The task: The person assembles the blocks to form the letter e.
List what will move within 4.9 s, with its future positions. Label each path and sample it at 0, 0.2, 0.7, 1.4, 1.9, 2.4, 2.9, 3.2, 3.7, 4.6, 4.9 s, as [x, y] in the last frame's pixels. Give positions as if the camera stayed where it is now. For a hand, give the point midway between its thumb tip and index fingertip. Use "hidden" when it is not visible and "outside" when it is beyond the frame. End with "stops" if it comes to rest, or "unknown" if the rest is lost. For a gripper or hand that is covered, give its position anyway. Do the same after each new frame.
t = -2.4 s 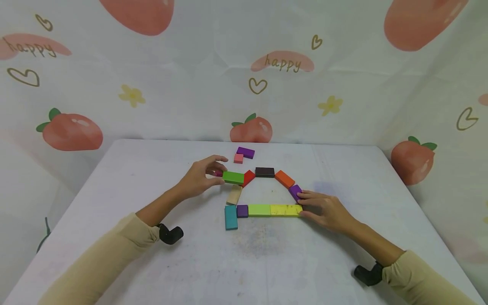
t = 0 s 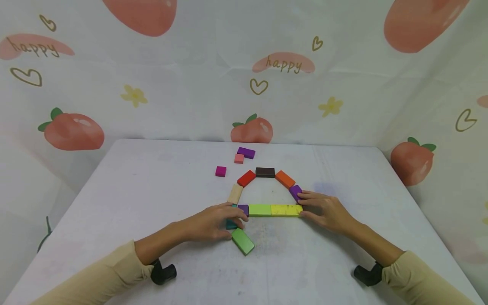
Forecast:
left hand: [238, 231] [238, 231] [238, 231] [240, 227] [240, 163] [235, 144] [239, 145] stops

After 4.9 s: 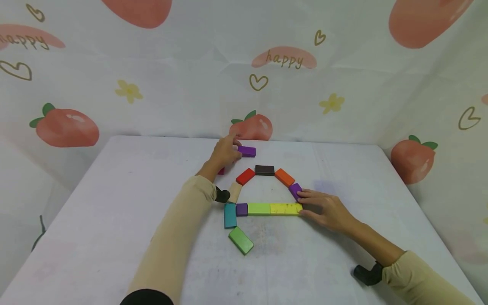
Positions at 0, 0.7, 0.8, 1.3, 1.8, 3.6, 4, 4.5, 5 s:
purple rectangular block: [246, 152] [266, 168] [270, 175] [277, 207] [273, 238] [267, 253] stops
left hand: [239, 144] [260, 161] [264, 169] [270, 200] [267, 230] [262, 252] [263, 252] [263, 252] [255, 219]

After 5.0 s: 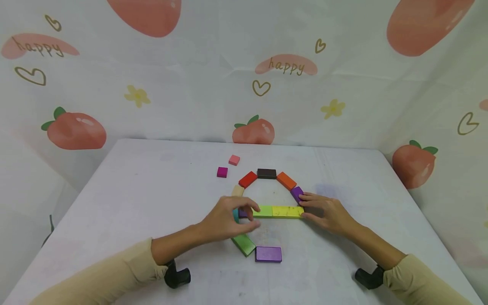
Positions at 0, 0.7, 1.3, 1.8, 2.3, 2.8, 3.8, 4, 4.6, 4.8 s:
small magenta square block: [222, 172] [222, 172] [222, 172] [222, 172] [223, 172] [232, 176] [282, 229] [287, 235] [293, 251] [292, 253]
left hand: [257, 219] [215, 158] [212, 166] [216, 167] [217, 166] [227, 171] [281, 224] [287, 230] [292, 246] [292, 249]

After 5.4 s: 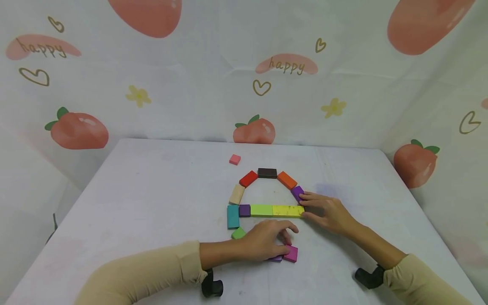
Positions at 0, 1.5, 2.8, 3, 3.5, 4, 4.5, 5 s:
small light pink square block: [235, 159] hidden [235, 159] [235, 160] [236, 159] [255, 169] [287, 204] [303, 232]
left hand: [293, 245] [254, 164] [231, 154] [231, 154] [233, 153] [252, 163] [287, 200] [304, 226]

